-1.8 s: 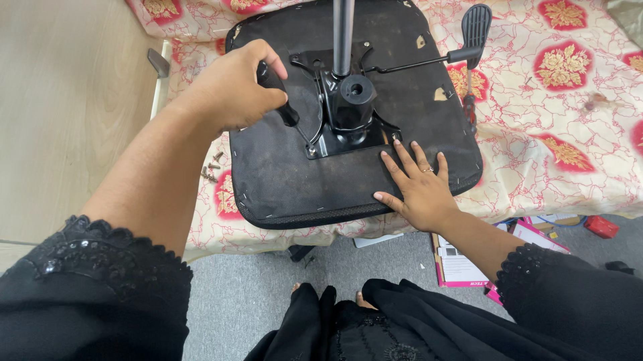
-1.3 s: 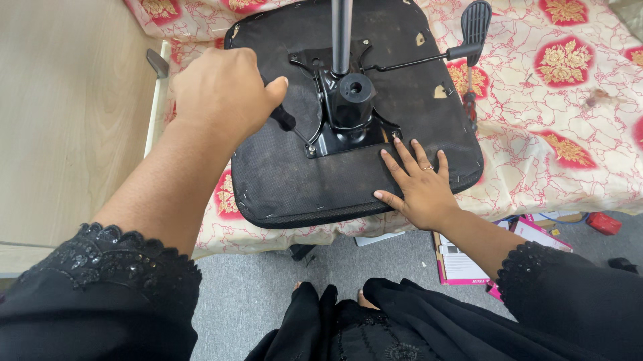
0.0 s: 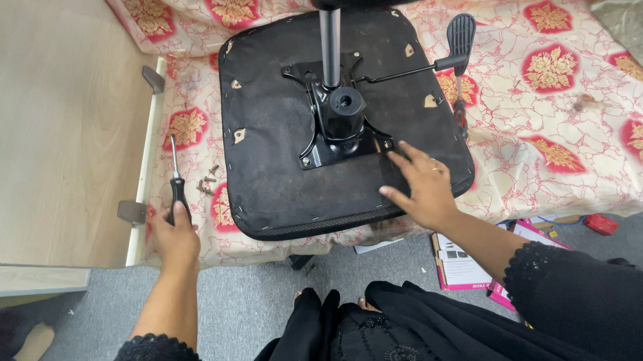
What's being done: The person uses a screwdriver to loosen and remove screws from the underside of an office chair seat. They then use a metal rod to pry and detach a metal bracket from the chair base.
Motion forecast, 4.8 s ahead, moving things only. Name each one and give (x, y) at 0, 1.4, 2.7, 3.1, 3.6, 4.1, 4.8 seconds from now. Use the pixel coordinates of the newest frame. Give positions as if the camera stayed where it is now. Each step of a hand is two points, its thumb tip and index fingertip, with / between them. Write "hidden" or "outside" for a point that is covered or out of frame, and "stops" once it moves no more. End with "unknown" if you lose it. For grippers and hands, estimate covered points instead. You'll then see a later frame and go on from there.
black-handled screwdriver: (178, 187) (206, 196) stops
red-and-black screwdriver: (459, 107) (492, 107) (305, 170) (287, 157) (275, 153) (283, 132) (311, 120)
left hand: (180, 202)/(175, 208) (213, 225)/(195, 202) (276, 183)/(279, 177) (272, 188)/(275, 183) (278, 196)/(279, 186) (282, 201)/(279, 192) (285, 202)/(275, 205)
right hand: (387, 191)/(395, 155) (497, 112)/(505, 103) (344, 155)/(353, 111) (293, 151)/(295, 130) (285, 149)/(283, 113) (293, 124)/(284, 87) (321, 108)/(319, 76)

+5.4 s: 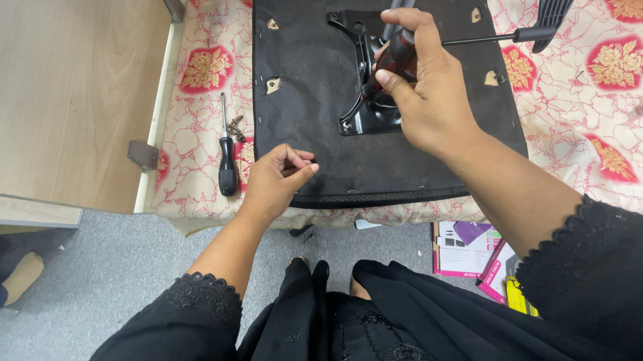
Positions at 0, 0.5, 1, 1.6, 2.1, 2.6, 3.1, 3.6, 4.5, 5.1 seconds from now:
red-and-black screwdriver: (375, 86) (361, 89) (359, 93) (356, 99) (354, 104) (337, 96) (337, 87) (335, 100) (326, 104) (329, 100)
left hand: (314, 166)/(303, 168) (312, 167)/(301, 169) (310, 166)/(299, 168) (310, 167)/(298, 170) (312, 169)/(301, 171) (353, 109)/(328, 36) (358, 94)/(332, 71) (337, 101)/(321, 73) (310, 103)/(301, 79) (320, 105)/(300, 68)
right hand: (380, 76)/(387, 20) (358, 79)/(359, 54) (354, 69)/(339, 50) (321, 76)/(326, 46) (371, 97)/(368, 104) (341, 105)/(330, 58) (381, 134)/(400, 99) (405, 180)/(417, 144) stops

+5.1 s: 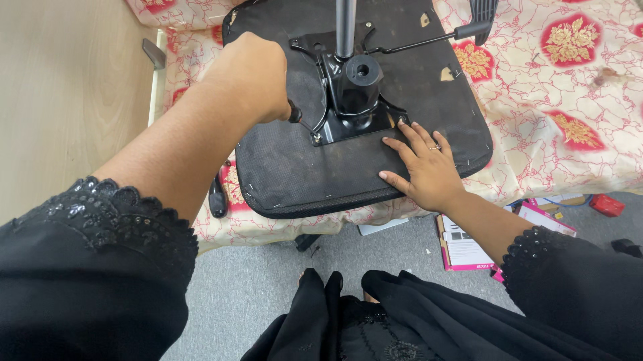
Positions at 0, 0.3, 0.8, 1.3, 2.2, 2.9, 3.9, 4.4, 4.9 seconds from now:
red-and-black screwdriver: (293, 113) (287, 117) (294, 113) (291, 102) (291, 99) (297, 96) (299, 114) (293, 105) (292, 105)
left hand: (286, 118)/(263, 89) (274, 109)/(260, 104) (292, 111)/(267, 84) (278, 105)/(272, 84) (293, 76)/(269, 59) (303, 85)/(292, 55) (303, 95)/(275, 88) (289, 104)/(287, 78) (300, 84)/(274, 74)

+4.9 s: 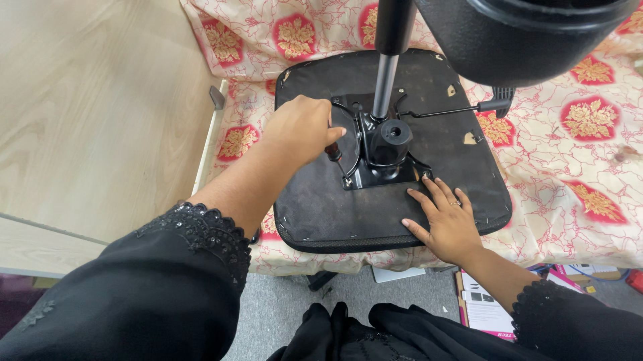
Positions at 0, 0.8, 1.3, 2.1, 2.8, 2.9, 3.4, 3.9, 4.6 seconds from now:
left hand: (342, 135)/(320, 125) (335, 131)/(322, 127) (337, 139)/(315, 129) (351, 130)/(321, 116) (339, 138)/(312, 138) (340, 150)/(319, 135) (343, 137)/(318, 137) (348, 140)/(329, 132) (336, 160)/(332, 143)

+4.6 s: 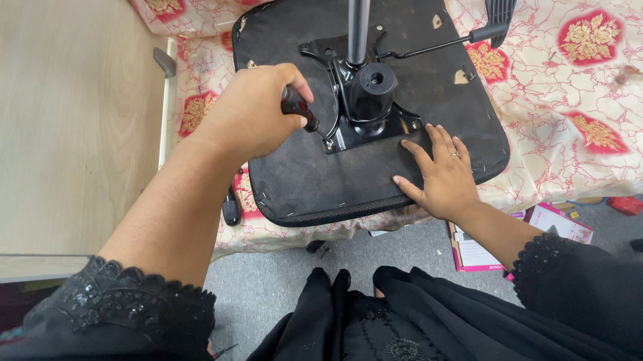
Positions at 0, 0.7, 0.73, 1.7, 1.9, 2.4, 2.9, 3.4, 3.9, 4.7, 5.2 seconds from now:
red-and-black screwdriver: (305, 117) (309, 109) (308, 110) (305, 120) (300, 120) (281, 144) (311, 114) stops
left hand: (306, 120)/(298, 99) (317, 109)/(301, 76) (316, 111)/(302, 79) (305, 119)/(294, 113) (294, 96)/(261, 111) (277, 160)/(265, 145) (328, 151)/(336, 133) (338, 142)/(332, 140) (343, 147)/(330, 134) (336, 146)/(333, 138) (341, 140)/(327, 139)

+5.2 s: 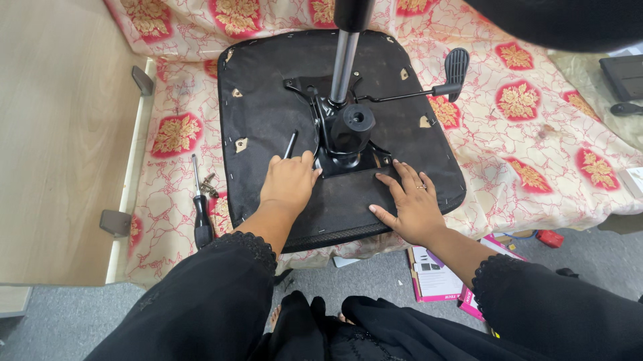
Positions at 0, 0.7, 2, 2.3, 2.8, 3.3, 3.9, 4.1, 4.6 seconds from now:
left hand: (320, 170)/(307, 169) (315, 175)/(309, 173) (311, 180)/(320, 169) (316, 174)/(313, 173) (313, 175)/(318, 168) (316, 175)/(310, 173) stops

